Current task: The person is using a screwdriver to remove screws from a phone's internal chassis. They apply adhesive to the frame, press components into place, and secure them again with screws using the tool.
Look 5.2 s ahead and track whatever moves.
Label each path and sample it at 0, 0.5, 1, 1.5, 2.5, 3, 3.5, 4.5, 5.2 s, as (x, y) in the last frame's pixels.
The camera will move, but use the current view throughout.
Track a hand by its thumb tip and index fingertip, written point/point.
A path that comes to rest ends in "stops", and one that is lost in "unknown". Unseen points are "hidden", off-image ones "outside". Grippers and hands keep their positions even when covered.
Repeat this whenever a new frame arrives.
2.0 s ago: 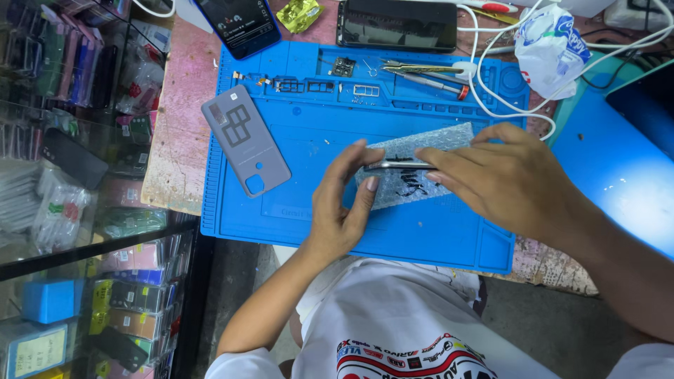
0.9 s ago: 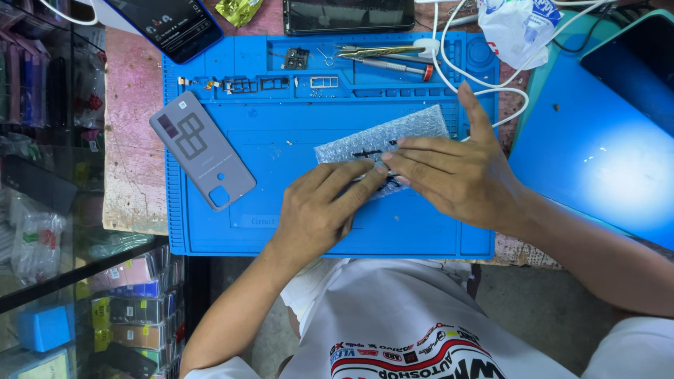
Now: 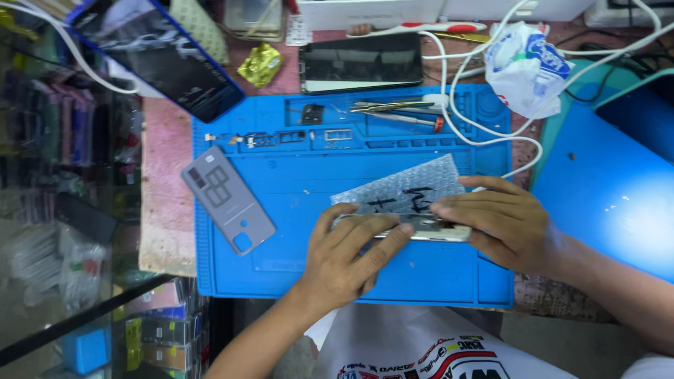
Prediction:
opened phone with exposed battery: (413, 226) (399, 243) (374, 267) (365, 241) (394, 229) (384, 219) (394, 217) (386, 222) (404, 214)
white charging cable: (505, 138) (505, 138) (505, 138) (505, 138) (505, 138) (495, 146) (501, 159) (485, 168) (490, 211)
left hand: (387, 242)/(407, 224) (396, 241)/(398, 222) (349, 258)/(331, 234) (346, 242)/(346, 223) (344, 232)/(352, 214) (364, 257)/(366, 213) (401, 250)/(399, 177) (385, 247)/(393, 193) (416, 246)/(407, 172)
right hand: (458, 236)/(441, 209) (428, 253)/(416, 230) (425, 255)/(416, 239) (404, 238)/(390, 209) (451, 225)/(428, 201) (490, 206)/(476, 186) (483, 212)/(481, 197) (445, 239)/(454, 231) (430, 137)/(439, 125)

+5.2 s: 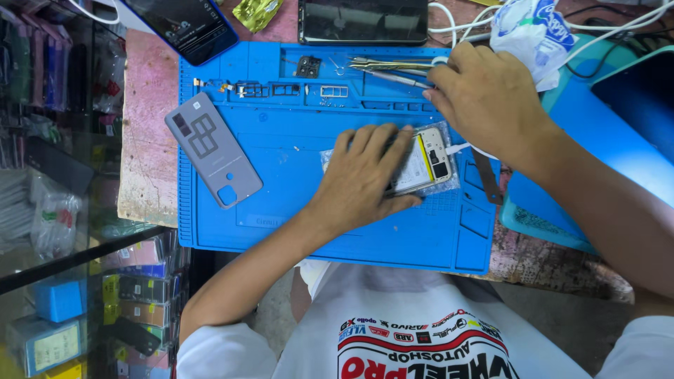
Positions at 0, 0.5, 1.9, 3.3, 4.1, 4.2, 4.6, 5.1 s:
opened phone with exposed battery: (398, 162) (385, 175) (385, 175) (391, 159) (386, 163) (380, 168) stops
gray screwdriver with red cap: (406, 80) (456, 62) (454, 70) (469, 113) (454, 119) (446, 124) (445, 124) (454, 114)
left hand: (408, 205)/(404, 127) (340, 157)/(332, 125) (354, 60)/(370, 76) (412, 141)/(438, 120) (416, 193)/(416, 129) (409, 197)/(411, 131) (418, 215)/(402, 135) (315, 100)/(312, 87)
right hand: (428, 96)/(437, 85) (454, 57)/(451, 46) (455, 72)/(500, 55) (466, 123)/(484, 102) (449, 131)/(463, 110) (443, 136)/(456, 114) (444, 130)/(457, 102) (440, 127)/(459, 96)

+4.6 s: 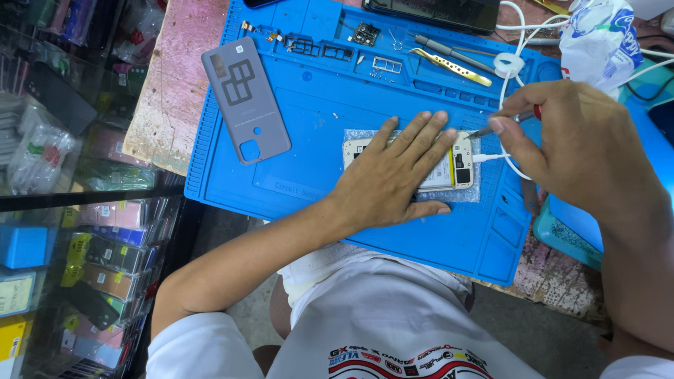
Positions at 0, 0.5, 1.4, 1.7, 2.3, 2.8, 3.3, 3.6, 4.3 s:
gray screwdriver with red cap: (498, 124) (508, 117) (514, 116) (511, 115) (513, 112) (556, 88) (561, 93) (522, 107) (505, 105)
left hand: (446, 213)/(450, 128) (370, 79)/(371, 65) (374, 71)/(376, 65) (380, 69)/(374, 65) (375, 58)/(368, 54) (441, 77)/(440, 97) (452, 82)/(455, 96) (444, 135)/(460, 123) (432, 137)/(450, 118)
right hand: (499, 128)/(522, 101) (494, 125)/(522, 97) (487, 129)/(516, 96) (487, 127)/(518, 97) (496, 127)/(525, 94) (547, 101)/(621, 74) (546, 103)/(623, 83) (512, 118)/(554, 83) (492, 117)/(515, 84)

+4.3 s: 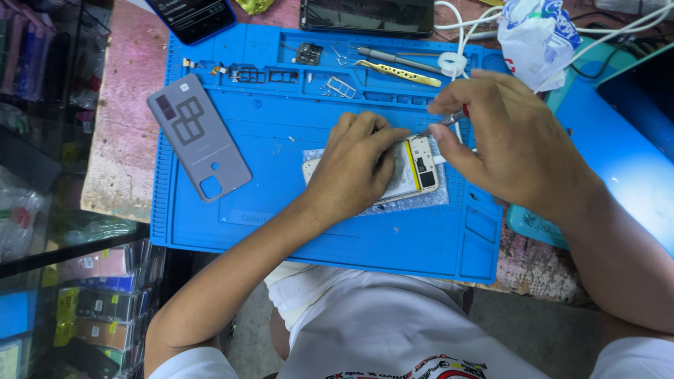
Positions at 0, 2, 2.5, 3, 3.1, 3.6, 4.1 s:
opened phone with exposed battery: (374, 173) (395, 153) (363, 168) (367, 164) (367, 164) (374, 169) (374, 169)
gray screwdriver with red cap: (447, 121) hidden (425, 114) (439, 107) (437, 109) (469, 130) (470, 135)
left hand: (387, 154)/(402, 133) (421, 208)/(433, 180) (398, 211)/(398, 191) (400, 211)/(402, 191) (402, 209)/(403, 190) (361, 131)/(370, 135) (359, 128)/(370, 132)

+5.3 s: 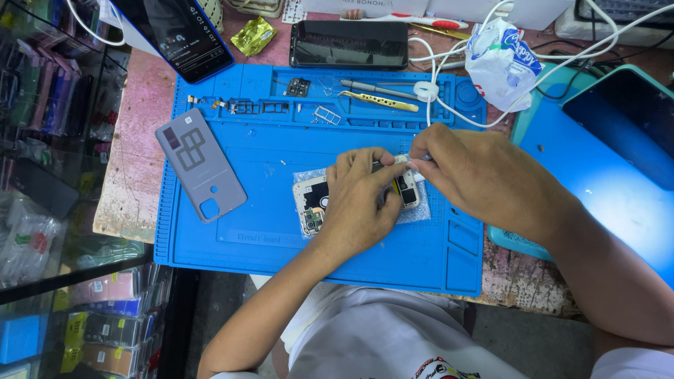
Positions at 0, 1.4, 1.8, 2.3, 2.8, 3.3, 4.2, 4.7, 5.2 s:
gray screwdriver with red cap: (423, 159) (421, 154) (423, 150) (427, 155) (425, 151) (433, 157) (450, 173) (429, 174) (421, 174)
left hand: (390, 198)/(405, 167) (312, 115)/(308, 115) (311, 112)/(302, 108) (384, 210)/(380, 194) (396, 229)/(395, 209) (379, 208)/(378, 214) (368, 180)/(375, 184) (386, 203)/(401, 181) (386, 200)/(400, 176)
right hand: (415, 171)/(426, 151) (414, 165)/(414, 137) (415, 160)/(420, 130) (419, 162)/(425, 134) (412, 163)/(423, 142) (428, 169)/(434, 155) (438, 181)/(468, 166) (421, 182)/(436, 161) (408, 181)/(424, 162)

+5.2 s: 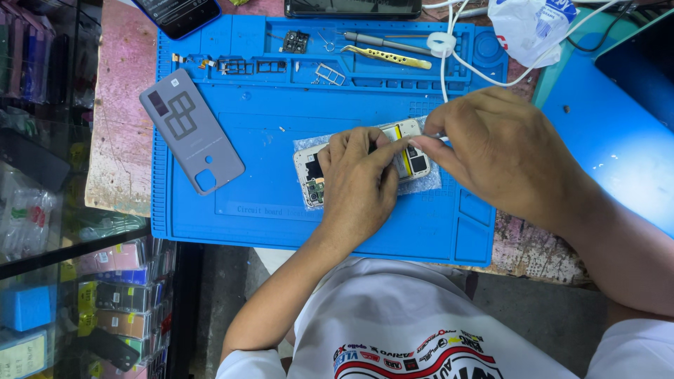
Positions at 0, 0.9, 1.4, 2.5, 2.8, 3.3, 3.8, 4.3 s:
gray screwdriver with red cap: (435, 138) (440, 136) (437, 134) (427, 123) (424, 125) (439, 137) (457, 152) (448, 151)
left hand: (393, 168)/(409, 140) (314, 80)/(309, 77) (307, 82)/(305, 79) (383, 204)/(379, 206) (388, 212)/(383, 205) (412, 211)/(406, 199) (358, 164)/(365, 160) (353, 155)/(356, 155)
right hand: (420, 147)/(439, 124) (435, 151)/(444, 113) (423, 146)/(435, 115) (412, 136)/(430, 107) (409, 139)/(429, 111) (400, 150)/(419, 132) (433, 159)/(477, 151) (433, 158)/(485, 136)

